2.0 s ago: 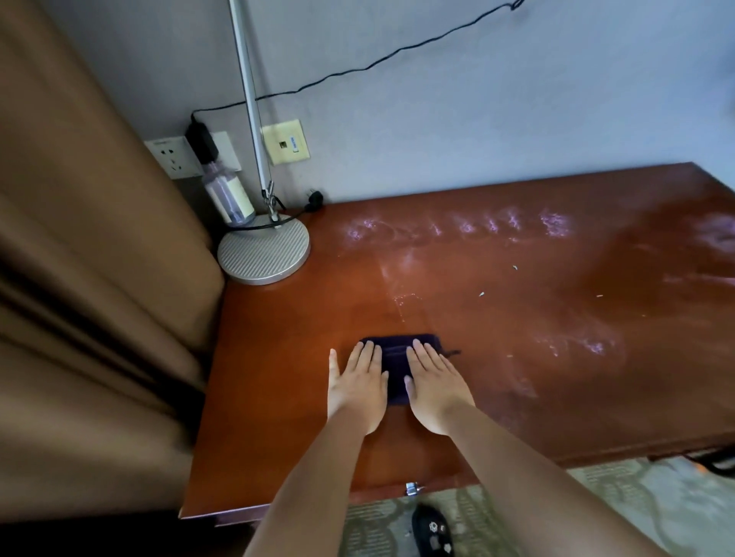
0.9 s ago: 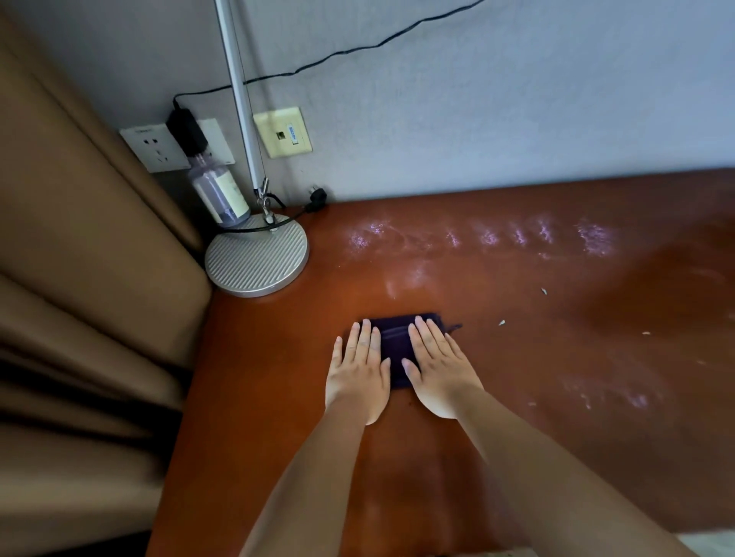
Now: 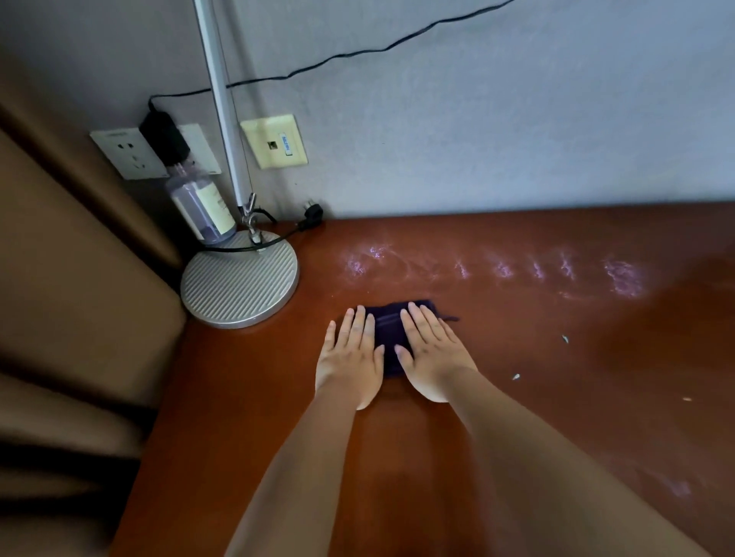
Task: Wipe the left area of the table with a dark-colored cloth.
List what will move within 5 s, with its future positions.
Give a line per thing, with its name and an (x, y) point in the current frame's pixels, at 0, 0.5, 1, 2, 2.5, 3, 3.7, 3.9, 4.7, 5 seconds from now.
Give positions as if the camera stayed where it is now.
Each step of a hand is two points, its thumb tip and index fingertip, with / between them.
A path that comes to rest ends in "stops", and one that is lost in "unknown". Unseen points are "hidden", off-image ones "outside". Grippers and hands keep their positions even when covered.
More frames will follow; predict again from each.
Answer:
dark purple folded cloth: (392, 338) (395, 383) (381, 495) (389, 352) (397, 396) (390, 345) (372, 350) (364, 365) (365, 295) (363, 340)
left hand: (378, 340)/(366, 306) (381, 387)/(368, 347) (365, 500)/(351, 445) (377, 355)/(367, 319) (383, 401)/(371, 358) (376, 345)/(366, 310) (361, 355)/(347, 320) (352, 367)/(339, 331) (352, 297)/(343, 268) (350, 340)/(340, 305)
right hand: (399, 341)/(405, 304) (402, 390)/(413, 348) (388, 503)/(408, 444) (398, 356)/(404, 319) (405, 404)/(416, 361) (396, 351)/(404, 315) (378, 358)/(386, 320) (371, 371)/(380, 332) (369, 299)/(380, 269) (369, 345)/(381, 310)

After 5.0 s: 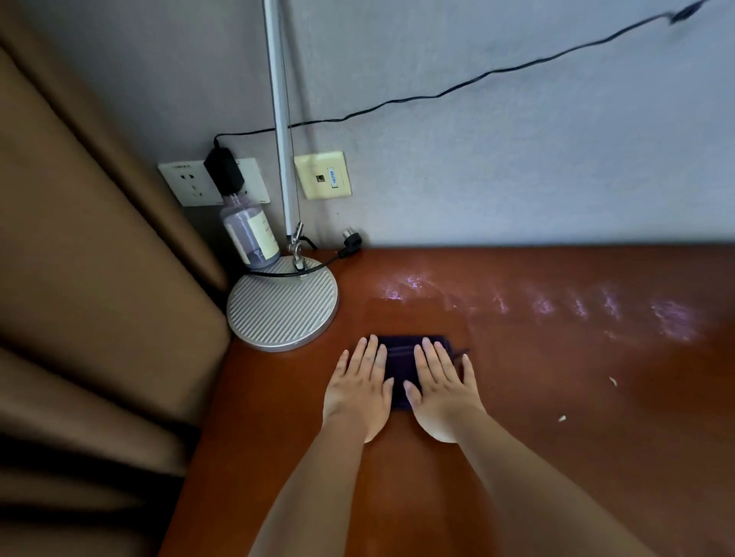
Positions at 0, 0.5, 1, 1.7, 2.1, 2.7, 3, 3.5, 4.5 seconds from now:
dark purple folded cloth: (402, 371) (397, 345) (395, 324) (385, 363) (395, 309) (384, 381) (378, 385) (385, 313) (363, 368)
left hand: (389, 371)/(379, 335) (385, 344)/(374, 311) (383, 324)/(373, 295) (376, 364)/(365, 329) (384, 306)/(375, 279) (372, 382)/(358, 345) (369, 388)/(353, 351) (372, 314)/(360, 286) (347, 373)/(338, 338)
right hand: (408, 377)/(420, 341) (400, 348)/(411, 315) (399, 327)/(409, 299) (390, 365)/(398, 330) (400, 311)/(407, 284) (388, 386)/(396, 348) (384, 388)/(389, 349) (388, 313)/(389, 286) (368, 374)/(370, 337)

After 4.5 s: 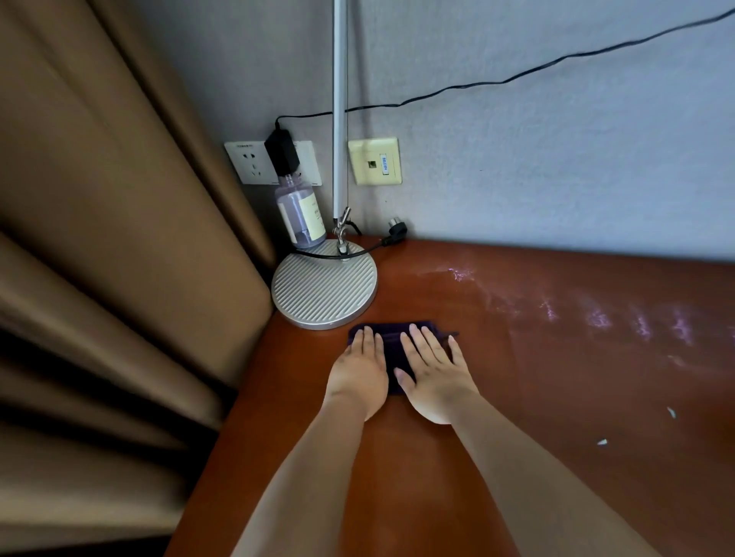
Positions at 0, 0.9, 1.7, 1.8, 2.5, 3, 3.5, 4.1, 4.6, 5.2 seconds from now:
dark purple folded cloth: (394, 356) (407, 324) (346, 367) (348, 366) (413, 348) (433, 299) (433, 342) (441, 287) (436, 321) (438, 298)
left hand: (377, 359)/(372, 324) (395, 327)/(389, 296) (331, 374)/(325, 339) (334, 373)/(328, 337) (402, 353)/(394, 318) (423, 301)/(417, 274) (419, 342)/(416, 308) (430, 286)/(427, 259) (418, 319)/(424, 287) (428, 292)/(426, 264)
right hand: (398, 363)/(404, 328) (411, 329)/(419, 299) (350, 374)/(358, 338) (352, 372)/(361, 336) (421, 351)/(428, 319) (439, 303)/(447, 276) (437, 354)/(446, 321) (441, 296)/(451, 272) (433, 345)/(443, 313) (433, 319)/(446, 289)

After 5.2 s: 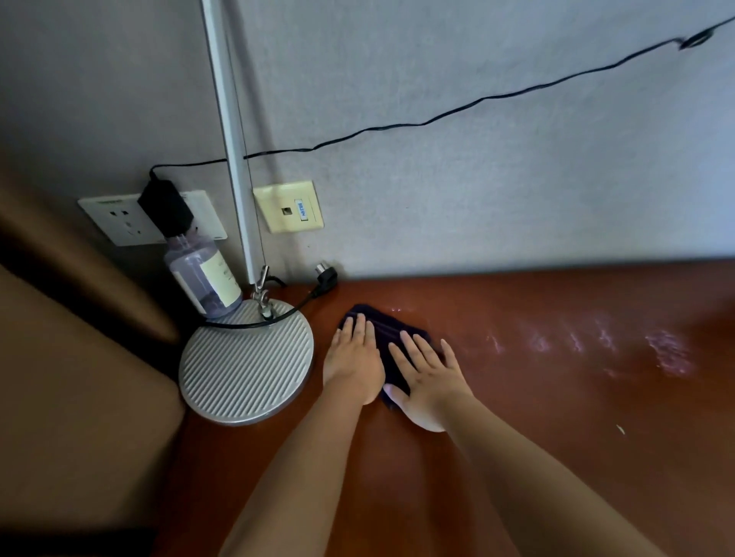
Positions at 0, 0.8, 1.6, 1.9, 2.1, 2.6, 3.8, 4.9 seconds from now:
dark purple folded cloth: (385, 350) (391, 321) (389, 308) (394, 327) (399, 348) (412, 322) (423, 345) (437, 356)
left hand: (374, 345)/(365, 312) (380, 316)/(376, 287) (377, 302)/(369, 273) (382, 323)/(375, 292) (390, 343)/(382, 312) (405, 316)/(397, 288) (417, 350)/(403, 317) (431, 362)/(421, 329)
right hand: (385, 378)/(391, 338) (384, 346)/(399, 309) (384, 330)/(392, 294) (389, 356)/(399, 315) (399, 380)/(407, 336) (403, 353)/(419, 311) (432, 351)/(440, 316) (449, 360)/(454, 328)

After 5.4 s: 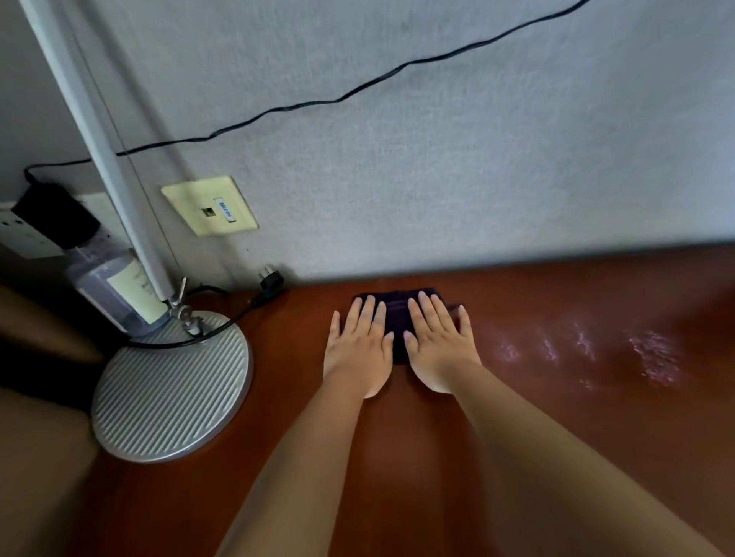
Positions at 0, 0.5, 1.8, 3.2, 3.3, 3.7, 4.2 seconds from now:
dark purple folded cloth: (397, 325) (405, 308) (425, 300) (429, 306) (432, 323) (435, 383) (429, 307)
left hand: (388, 327)/(378, 295) (396, 313)/(387, 282) (416, 303)/(408, 274) (421, 311)/(411, 281) (423, 329)/(412, 297) (428, 393)/(416, 351) (421, 311)/(412, 280)
right hand: (408, 327)/(414, 294) (417, 311)/(423, 281) (435, 303)/(442, 273) (439, 308)/(444, 278) (440, 326)/(447, 294) (448, 389)/(453, 348) (439, 308)/(443, 278)

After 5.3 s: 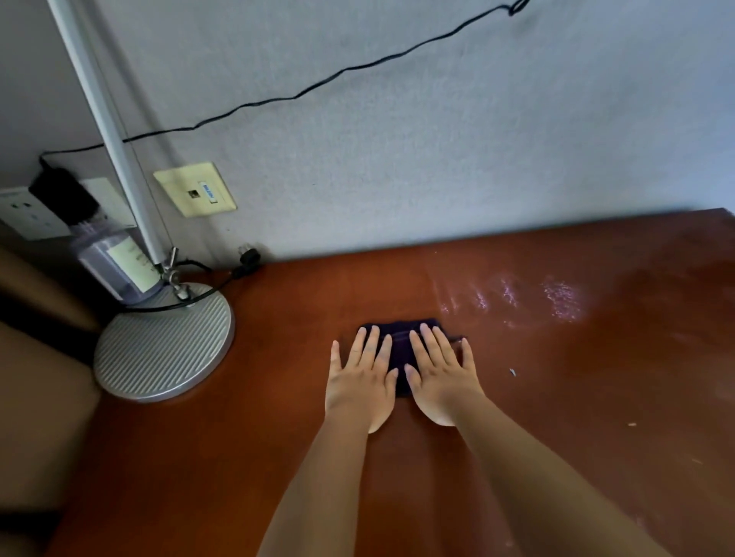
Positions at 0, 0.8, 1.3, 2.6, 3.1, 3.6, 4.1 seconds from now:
dark purple folded cloth: (401, 357) (396, 263) (408, 321) (431, 299) (432, 307) (427, 260) (435, 320)
left hand: (393, 364)/(385, 328) (390, 264)/(383, 242) (401, 326)/(392, 296) (426, 304)/(417, 278) (427, 312)/(419, 285) (420, 261)/(412, 240) (431, 328)/(419, 299)
right hand: (408, 360)/(416, 326) (404, 263)/(410, 242) (416, 323)/(422, 294) (439, 300)/(445, 275) (439, 308)/(446, 281) (432, 258)/(437, 238) (444, 322)/(449, 293)

